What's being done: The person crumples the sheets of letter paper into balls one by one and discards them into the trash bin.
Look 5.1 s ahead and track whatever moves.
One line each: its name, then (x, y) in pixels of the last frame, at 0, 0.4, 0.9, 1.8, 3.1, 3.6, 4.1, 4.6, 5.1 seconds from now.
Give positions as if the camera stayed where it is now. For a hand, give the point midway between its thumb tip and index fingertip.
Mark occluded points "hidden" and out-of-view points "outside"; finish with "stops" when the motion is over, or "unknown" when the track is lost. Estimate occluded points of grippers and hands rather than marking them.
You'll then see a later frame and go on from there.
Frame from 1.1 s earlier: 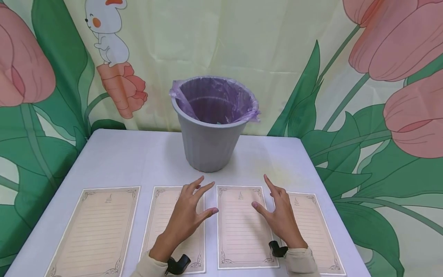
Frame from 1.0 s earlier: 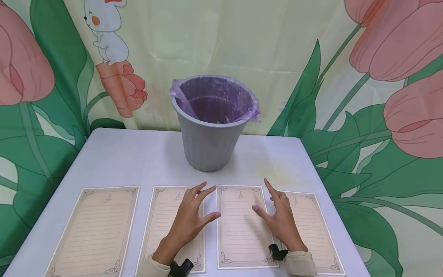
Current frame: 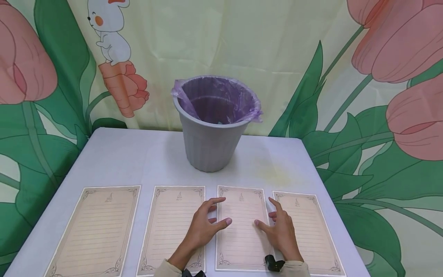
peach lined letter paper: (243, 228) (245, 230) (248, 230) (243, 215) (236, 211) (234, 211) (233, 210) stops
left hand: (230, 210) (230, 213) (235, 219) (223, 201) (230, 210) (229, 208) (228, 204) stops
right hand: (266, 211) (268, 212) (264, 216) (260, 218) (247, 201) (247, 198) (242, 205) (242, 198) (240, 199)

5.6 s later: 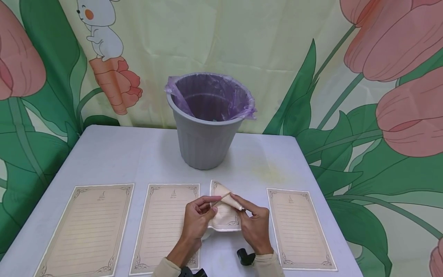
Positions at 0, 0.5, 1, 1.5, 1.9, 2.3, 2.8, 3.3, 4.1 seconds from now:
left hand: (221, 205) (228, 213) (228, 205) (229, 205) (227, 203) (225, 201) (224, 202) (227, 204) (222, 202)
right hand: (236, 201) (240, 200) (237, 201) (235, 203) (235, 204) (231, 204) (228, 206) (230, 204) (231, 202)

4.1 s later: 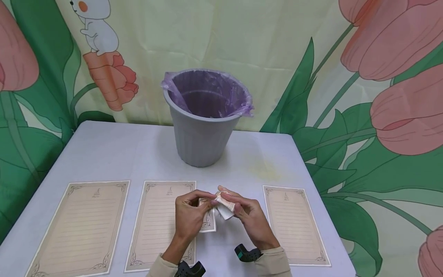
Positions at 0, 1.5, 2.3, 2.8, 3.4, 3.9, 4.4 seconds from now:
peach lined letter paper: (222, 205) (217, 208) (219, 205) (215, 200) (217, 206) (215, 202) (213, 200)
left hand: (218, 199) (219, 201) (218, 199) (220, 200) (213, 195) (211, 193) (210, 191)
right hand: (227, 199) (227, 196) (216, 204) (220, 198) (226, 204) (220, 201) (216, 199)

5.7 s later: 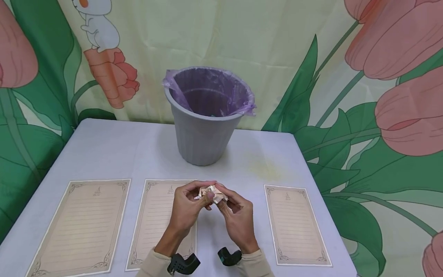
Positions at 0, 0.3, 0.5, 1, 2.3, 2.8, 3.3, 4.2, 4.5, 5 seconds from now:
left hand: (217, 191) (219, 191) (219, 189) (225, 195) (214, 187) (216, 187) (216, 189) (220, 190) (219, 194) (215, 189)

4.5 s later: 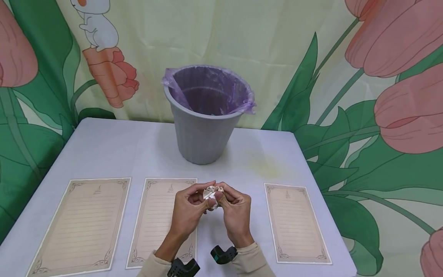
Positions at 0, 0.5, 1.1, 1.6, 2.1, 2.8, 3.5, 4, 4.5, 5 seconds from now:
peach lined letter paper: (213, 194) (213, 195) (213, 195) (218, 189) (216, 191) (216, 187) (214, 166) (212, 141) (211, 103) (210, 87)
left hand: (218, 192) (215, 188) (215, 189) (215, 189) (219, 188) (216, 186) (213, 164) (209, 138) (209, 98) (207, 82)
right hand: (216, 188) (213, 193) (211, 192) (220, 184) (218, 186) (215, 183) (214, 166) (211, 141) (210, 101) (210, 85)

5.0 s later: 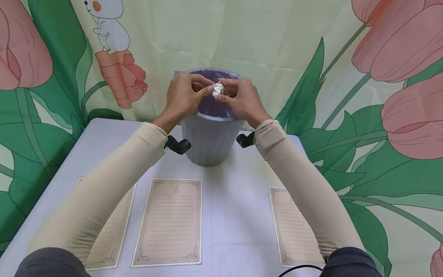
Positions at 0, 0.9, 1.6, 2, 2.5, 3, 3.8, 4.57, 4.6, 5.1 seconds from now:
peach lined letter paper: (170, 220) (170, 220) (170, 220) (170, 220) (170, 220) (171, 218) (170, 225) (181, 213) (182, 213) (187, 217)
left hand: (216, 85) (194, 113) (168, 182) (158, 201) (152, 205) (151, 206) (154, 210) (161, 199) (161, 199) (163, 194)
right hand: (218, 87) (234, 111) (210, 183) (202, 203) (200, 210) (200, 211) (203, 209) (200, 225) (201, 225) (208, 223)

